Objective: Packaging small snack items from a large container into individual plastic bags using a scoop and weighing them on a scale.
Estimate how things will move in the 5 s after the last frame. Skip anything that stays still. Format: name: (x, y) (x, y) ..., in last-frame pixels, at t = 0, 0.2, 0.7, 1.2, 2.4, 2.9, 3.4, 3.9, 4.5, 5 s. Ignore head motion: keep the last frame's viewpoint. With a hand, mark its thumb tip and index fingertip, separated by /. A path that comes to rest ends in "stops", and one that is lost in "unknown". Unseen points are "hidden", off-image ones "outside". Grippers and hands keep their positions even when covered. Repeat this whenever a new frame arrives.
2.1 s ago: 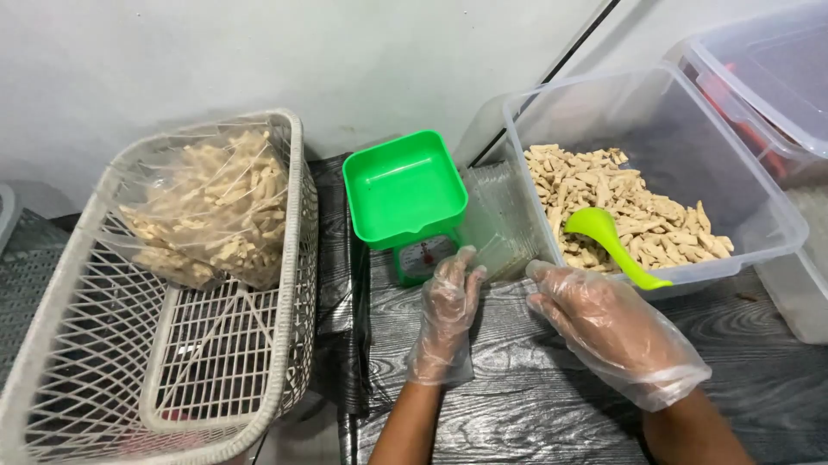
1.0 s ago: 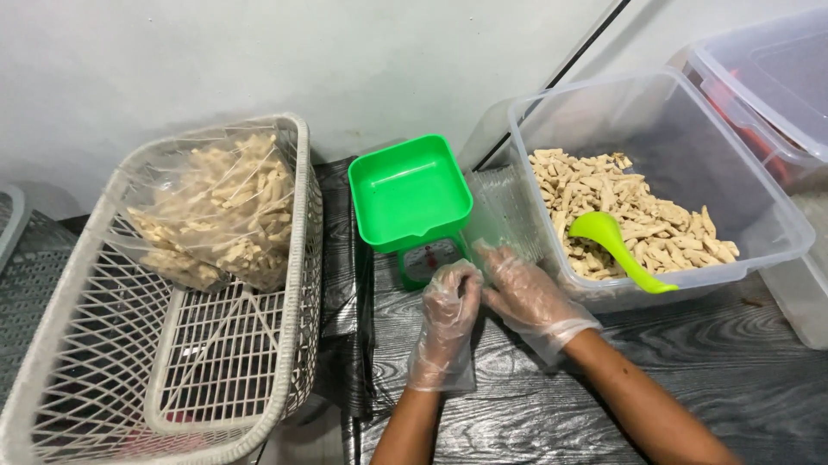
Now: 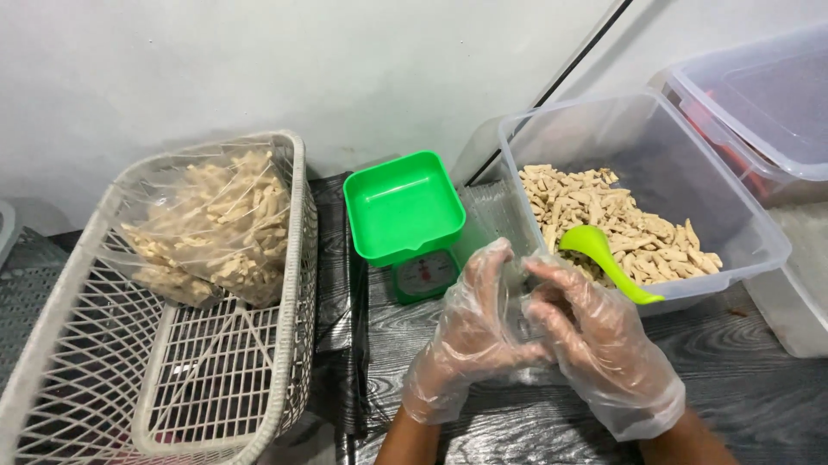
lime green plastic scoop: (605, 261) (605, 261) (605, 261) (605, 261) (630, 213) (624, 227) (563, 153) (591, 230) (606, 157) (618, 182)
small clear plastic bag: (517, 310) (512, 317) (501, 317) (499, 324) (492, 290) (501, 297) (506, 300) (505, 305) (501, 298) (507, 303)
left hand: (553, 350)/(500, 250) (540, 360)/(495, 243) (509, 371)/(516, 255) (522, 365)/(529, 269) (521, 311)/(501, 261) (532, 320)/(512, 264) (537, 325)/(513, 265) (532, 334)/(515, 270) (530, 328)/(513, 268) (536, 333)/(514, 268)
right hand: (537, 305)/(528, 266) (532, 322)/(503, 300) (540, 310)/(522, 325) (522, 340)/(498, 309) (628, 219)/(629, 210) (637, 237)/(619, 228) (556, 162)/(556, 157) (609, 243)/(577, 236) (597, 162)/(596, 171) (614, 180)/(614, 193)

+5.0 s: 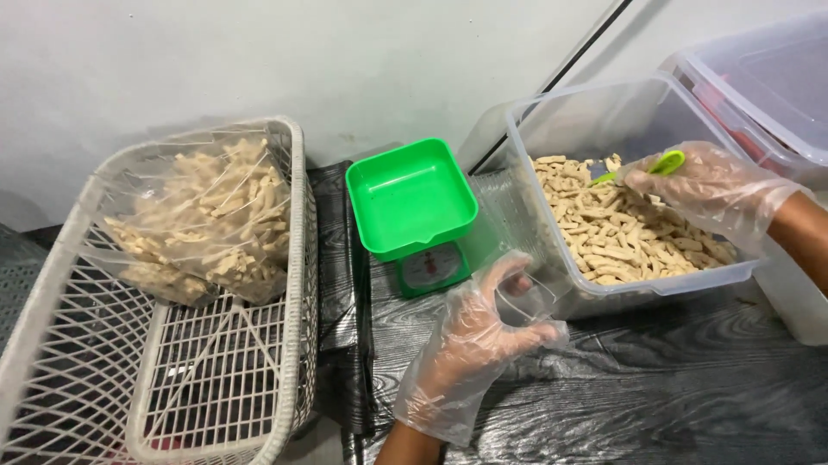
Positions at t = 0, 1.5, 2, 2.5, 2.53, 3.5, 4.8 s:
lime green plastic scoop: (630, 172) (664, 178) (676, 211) (694, 206) (697, 204) (698, 206) (689, 208)
left hand: (556, 333)/(529, 264) (562, 346)/(536, 271) (565, 345)/(539, 268) (565, 344)/(539, 268) (565, 344)/(538, 268) (568, 329)/(534, 262) (562, 319)/(514, 250)
right hand: (628, 170)/(625, 183) (652, 177)/(656, 180) (693, 226)/(681, 230) (704, 175)/(687, 191) (713, 172)/(691, 187) (752, 183)/(737, 192) (727, 240)/(734, 234)

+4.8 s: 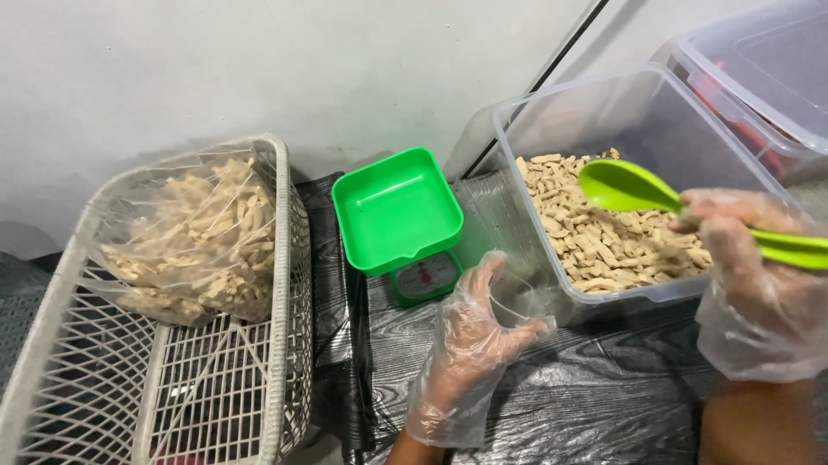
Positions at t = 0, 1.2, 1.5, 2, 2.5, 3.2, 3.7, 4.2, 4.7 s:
lime green plastic scoop: (675, 207) (671, 203) (687, 200) (684, 207) (602, 289) (647, 199) (646, 205) (672, 212) (692, 202)
right hand: (716, 238)/(722, 233) (705, 167)/(673, 180) (732, 168)/(715, 181) (763, 182)/(738, 188) (648, 322)/(631, 307) (733, 208)/(686, 193) (670, 209)/(644, 200) (694, 180)/(672, 191) (760, 167)/(729, 187)

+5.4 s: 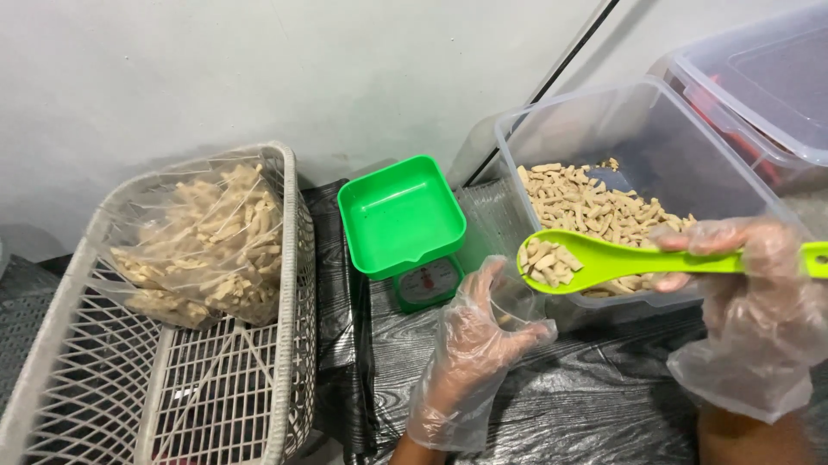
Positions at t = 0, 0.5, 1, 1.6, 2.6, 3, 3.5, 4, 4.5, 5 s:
lime green plastic scoop: (643, 261) (589, 304) (626, 213) (669, 222) (678, 219) (636, 275) (581, 315) (648, 220) (670, 233) (680, 226)
right hand: (711, 241)/(693, 248) (636, 365)/(610, 333) (689, 220)/(640, 209) (698, 183)/(671, 203) (759, 244)/(738, 198) (723, 281)/(689, 265) (611, 391)/(590, 356) (669, 236)/(653, 218) (702, 190)/(685, 219) (737, 172)/(717, 201)

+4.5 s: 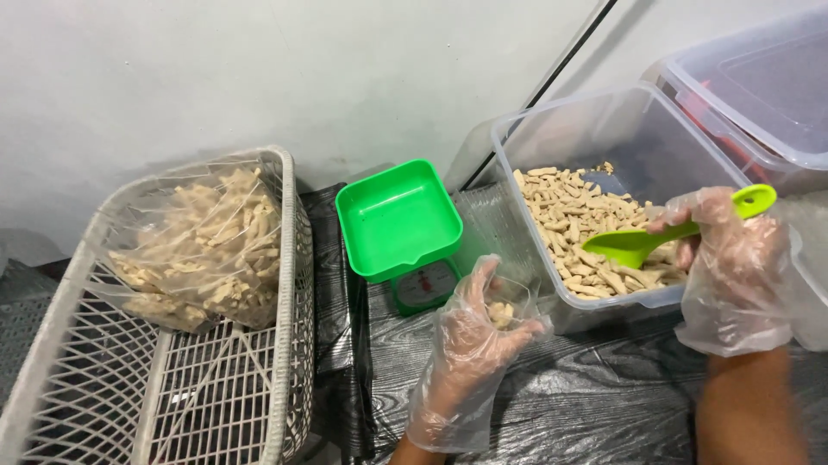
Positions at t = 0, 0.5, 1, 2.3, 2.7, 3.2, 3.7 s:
lime green plastic scoop: (666, 234) (676, 227) (680, 226) (580, 308) (630, 197) (666, 224) (654, 223)
left hand: (548, 327)/(495, 260) (549, 330)/(498, 260) (546, 329)/(494, 259) (544, 321)/(482, 250) (542, 321)/(479, 253) (542, 322)/(485, 255) (543, 324)/(487, 256)
right hand: (697, 192)/(680, 221) (731, 174)/(711, 203) (754, 175)/(725, 201) (625, 380)/(608, 356) (658, 213)/(645, 215) (703, 189)/(685, 222) (694, 182)/(677, 196)

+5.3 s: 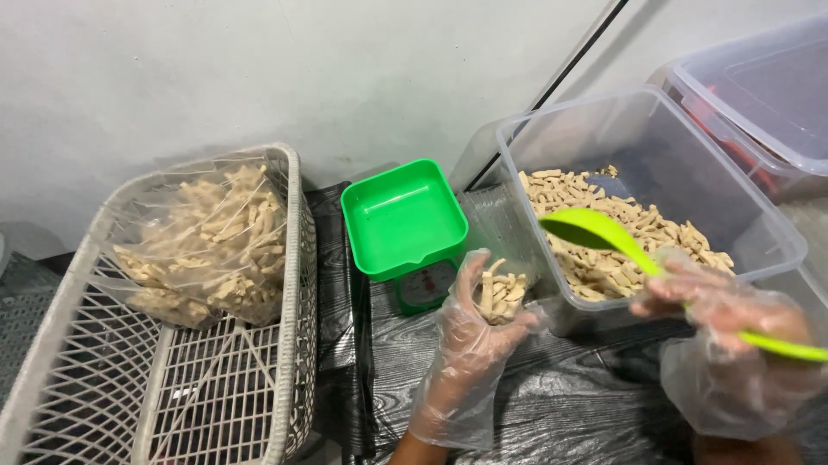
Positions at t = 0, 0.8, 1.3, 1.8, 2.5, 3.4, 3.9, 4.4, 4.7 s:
lime green plastic scoop: (647, 265) (606, 260) stops
small clear plastic bag: (503, 296) (512, 308) (470, 343) (460, 354) (460, 329) (458, 332) (460, 334) (462, 342) (467, 352)
left hand: (541, 316)/(487, 254) (553, 343)/(488, 259) (514, 386)/(465, 309) (488, 361)/(464, 346) (440, 352)/(432, 347) (433, 367)/(430, 372) (433, 374)/(415, 359) (421, 371)/(419, 356) (427, 381)/(420, 364)
right hand: (709, 337)/(664, 297) (537, 356)/(544, 306) (496, 357)/(485, 350) (465, 376)/(465, 341) (494, 323)/(507, 337) (510, 316)/(497, 311) (512, 312)/(499, 310) (529, 317)/(511, 323) (518, 330)/(510, 334)

